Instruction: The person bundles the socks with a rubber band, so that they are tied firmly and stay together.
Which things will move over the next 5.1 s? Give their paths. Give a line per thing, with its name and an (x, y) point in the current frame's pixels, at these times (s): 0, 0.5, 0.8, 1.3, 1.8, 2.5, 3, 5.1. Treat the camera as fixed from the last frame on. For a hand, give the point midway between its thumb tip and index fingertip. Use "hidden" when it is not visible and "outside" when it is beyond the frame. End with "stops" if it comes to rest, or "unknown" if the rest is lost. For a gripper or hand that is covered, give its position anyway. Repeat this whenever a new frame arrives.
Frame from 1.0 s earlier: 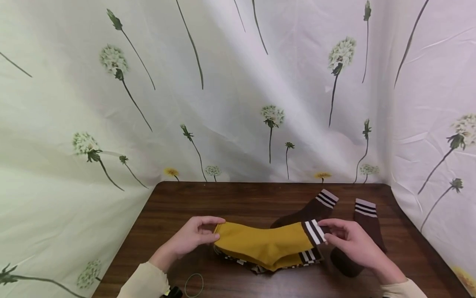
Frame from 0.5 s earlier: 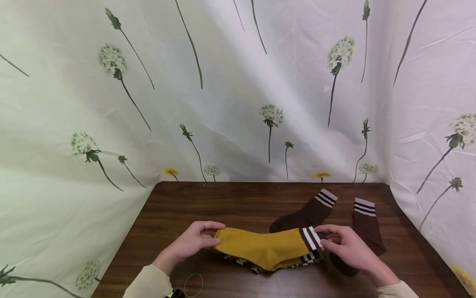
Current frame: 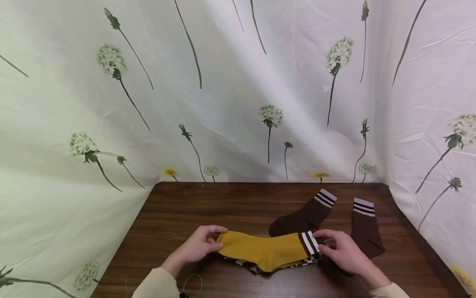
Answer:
brown sock with striped cuff: (367, 234) (367, 234) (367, 234) (367, 234) (367, 234) (367, 234) (367, 234) (361, 244)
left hand: (216, 238) (217, 239) (215, 241) (216, 242) (216, 242) (216, 244) (231, 238) unknown
right hand: (304, 241) (305, 248) (305, 249) (304, 249) (304, 250) (303, 250) (318, 235) (354, 208)

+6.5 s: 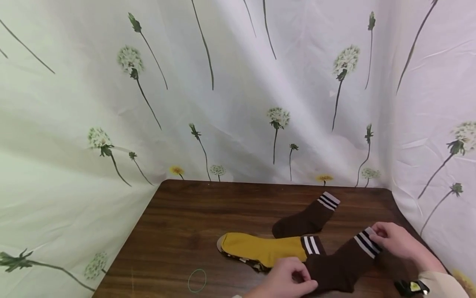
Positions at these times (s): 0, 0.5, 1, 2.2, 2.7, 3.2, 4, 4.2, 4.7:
brown sock with striped cuff: (342, 267) (306, 258) (283, 253) (268, 249) stops
left hand: (303, 283) (253, 259) (225, 248) (215, 234) (217, 239) (219, 242) stops
right hand: (360, 236) (341, 238) (320, 229) (305, 240) stops

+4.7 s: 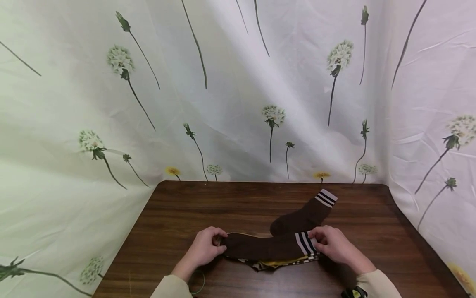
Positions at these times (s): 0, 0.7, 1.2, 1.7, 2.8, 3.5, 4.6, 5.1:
brown sock with striped cuff: (306, 217) (306, 217) (305, 217) (304, 217) (298, 220) (285, 215) (272, 222) (269, 231)
left hand: (218, 242) (257, 232) (270, 233) (269, 231) (260, 223) (242, 212) (218, 213) (213, 218)
right hand: (301, 242) (318, 211) (322, 202) (320, 202) (320, 207) (316, 202) (309, 214) (307, 224)

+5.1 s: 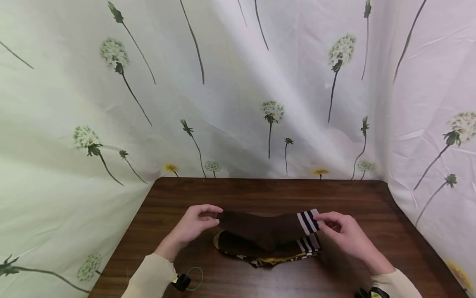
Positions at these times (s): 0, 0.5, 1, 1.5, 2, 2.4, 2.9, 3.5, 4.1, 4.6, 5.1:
brown sock with striped cuff: (268, 229) (267, 237) (267, 245) stops
left hand: (211, 216) (210, 224) (212, 230) (214, 235) (213, 237) (213, 237) (209, 237) (191, 264) (187, 265) stops
right hand: (306, 222) (307, 227) (304, 235) (302, 243) (301, 243) (301, 243) (301, 244) (302, 243) (304, 242) (308, 243) (311, 244)

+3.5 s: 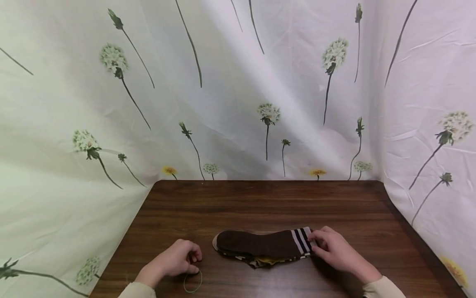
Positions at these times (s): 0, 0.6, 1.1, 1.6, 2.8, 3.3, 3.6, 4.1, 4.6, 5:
left hand: (190, 265) (186, 267) (185, 268) (184, 270) (181, 272) (185, 273) stops
right hand: (300, 244) (302, 243) (306, 243) (309, 244) stops

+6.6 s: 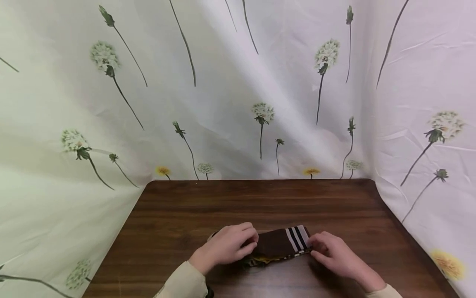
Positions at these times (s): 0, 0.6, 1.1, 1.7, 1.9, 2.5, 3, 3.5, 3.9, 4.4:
green rubber band: hidden (253, 264) (253, 264) (253, 264) (253, 264) (254, 265) (265, 273) (290, 272) (301, 267) (316, 257)
left hand: (245, 245) (233, 241) (232, 242) (232, 243) (232, 243) (232, 243) (232, 243) (239, 239) (263, 232) (271, 237)
right hand: (299, 249) (276, 262) (260, 264) (255, 267) (255, 267) (259, 264) (264, 269) (278, 261) (290, 254) (304, 244)

